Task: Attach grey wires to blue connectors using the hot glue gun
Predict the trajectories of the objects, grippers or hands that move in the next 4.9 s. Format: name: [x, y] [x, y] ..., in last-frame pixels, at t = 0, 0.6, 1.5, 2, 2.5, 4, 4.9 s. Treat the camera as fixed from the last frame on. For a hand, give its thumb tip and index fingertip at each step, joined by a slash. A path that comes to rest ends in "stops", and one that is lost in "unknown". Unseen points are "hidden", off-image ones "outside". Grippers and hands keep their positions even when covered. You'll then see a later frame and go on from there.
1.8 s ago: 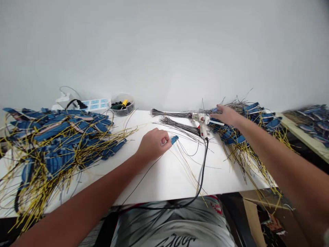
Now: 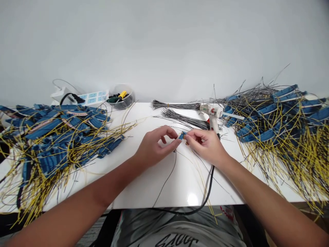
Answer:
blue connector with wires: [181, 137] [181, 138] [183, 141] [176, 136] [181, 143] [172, 125] [172, 126]
white hot glue gun: [214, 113] [214, 113] [214, 113] [216, 114] [222, 110] [198, 132] [198, 133]
left hand: [179, 141]/[176, 139] [179, 142]/[180, 137] [181, 142]/[182, 144] [177, 136]/[175, 141] [181, 144]/[179, 145] [170, 124]/[170, 132] [171, 125]/[171, 133]
right hand: [186, 137]/[186, 142] [184, 143]/[181, 144] [187, 136]/[186, 140] [215, 121]/[222, 128] [214, 116]/[208, 119] [192, 139]/[192, 153] [192, 141]/[197, 155]

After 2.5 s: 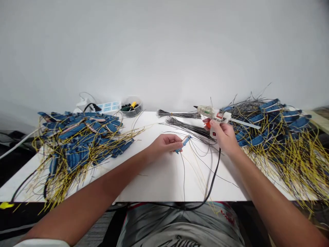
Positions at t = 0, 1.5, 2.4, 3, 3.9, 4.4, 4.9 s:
blue connector with wires: [184, 143] [175, 130] [176, 130] [176, 130] [174, 129] [177, 134] [189, 148]
white hot glue gun: [216, 117] [197, 134] [198, 135] [198, 134] [200, 135] [218, 118] [216, 121]
left hand: [184, 144]/[182, 146] [175, 128]/[174, 135] [175, 129]/[175, 136] [174, 129]/[174, 136] [174, 128]/[174, 134] [177, 131]/[175, 138] [187, 153]/[184, 154]
right hand: [210, 122]/[206, 125] [192, 141]/[193, 153] [193, 142]/[198, 156] [193, 142]/[199, 156] [196, 143]/[195, 153] [213, 122]/[213, 126] [220, 135]/[221, 134]

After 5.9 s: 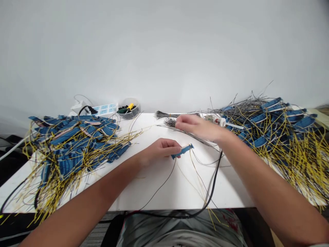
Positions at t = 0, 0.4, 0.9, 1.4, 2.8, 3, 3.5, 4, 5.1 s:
blue connector with wires: [182, 151] [176, 135] [176, 136] [176, 134] [178, 136] [177, 137] [178, 136] [178, 134] [182, 133]
single grey wire: [198, 137] [204, 161] hidden hidden hidden hidden hidden hidden hidden
left hand: [182, 150]/[180, 155] [174, 133]/[178, 139] [176, 134]/[180, 137] [175, 135]/[178, 131] [179, 140]/[179, 133] [178, 139]/[179, 134] [178, 139]/[180, 133] [177, 138]/[179, 130] [175, 140]/[176, 138]
right hand: [178, 127]/[180, 131] [184, 136]/[188, 147] [180, 145]/[179, 148] [181, 146]/[183, 150] [181, 146]/[184, 150] [181, 148]/[184, 151] [180, 147]/[183, 151] [178, 144]/[181, 149] [179, 139]/[185, 148]

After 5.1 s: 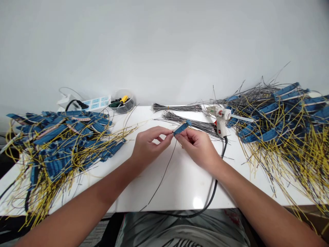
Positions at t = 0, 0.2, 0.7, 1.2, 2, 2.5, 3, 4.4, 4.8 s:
left hand: [172, 136]/[173, 134] [172, 137]/[173, 134] [175, 138]/[175, 130] [176, 137]/[175, 127] [175, 140]/[177, 130] [175, 140]/[178, 132] [175, 139]/[177, 130] stops
right hand: [176, 135]/[184, 145] [175, 136]/[183, 145] [176, 134]/[178, 142] [177, 134]/[180, 140] [177, 136]/[177, 141] [177, 136]/[182, 143] [177, 136]/[177, 140] [179, 135]/[176, 138] [179, 135]/[176, 138]

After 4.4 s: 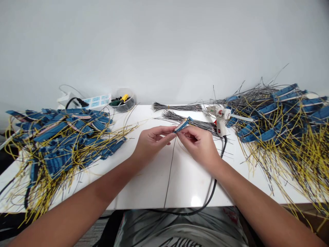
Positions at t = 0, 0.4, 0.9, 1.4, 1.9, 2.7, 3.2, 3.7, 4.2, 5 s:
blue connector with wires: [182, 125] [181, 127] [182, 128] [181, 128] [183, 130] [180, 128] [176, 128] [166, 127] [169, 125] [178, 133]
single grey wire: hidden hidden hidden hidden hidden hidden hidden [177, 138] [187, 139] hidden
left hand: [177, 137]/[176, 128] [176, 138]/[176, 128] [176, 138]/[176, 130] [176, 137]/[176, 130] [175, 139]/[177, 132] [175, 137]/[176, 131] [176, 135]/[176, 134] [168, 124]/[166, 131] [170, 128]/[167, 131] [178, 141]/[175, 139]
right hand: [179, 134]/[177, 137] [180, 134]/[176, 136] [179, 134]/[176, 136] [180, 135]/[176, 137] [180, 134]/[183, 143] [179, 135]/[176, 136] [177, 142]/[179, 145] [178, 140]/[182, 145] [191, 133]/[197, 141] [177, 150]/[180, 153]

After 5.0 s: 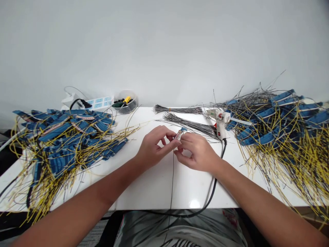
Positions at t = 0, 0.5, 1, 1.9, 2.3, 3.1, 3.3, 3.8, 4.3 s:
blue connector with wires: [179, 135] [179, 133] [179, 133] [170, 127] [170, 126] [173, 129] [174, 129] [172, 133] hidden
left hand: [179, 143]/[176, 141] [179, 141]/[175, 140] [180, 142]/[176, 140] [172, 130]/[168, 134] [172, 130]/[167, 135] [174, 136]/[170, 138] [175, 137]/[171, 139] [176, 136]/[170, 134] [206, 151]/[204, 143]
right hand: [178, 151]/[181, 155] [189, 134]/[189, 135] [185, 133]/[185, 132] [193, 126]/[193, 129] [208, 92]/[206, 99] [203, 119]/[201, 133] [206, 117]/[203, 134] [210, 112]/[205, 130] [206, 114]/[203, 132]

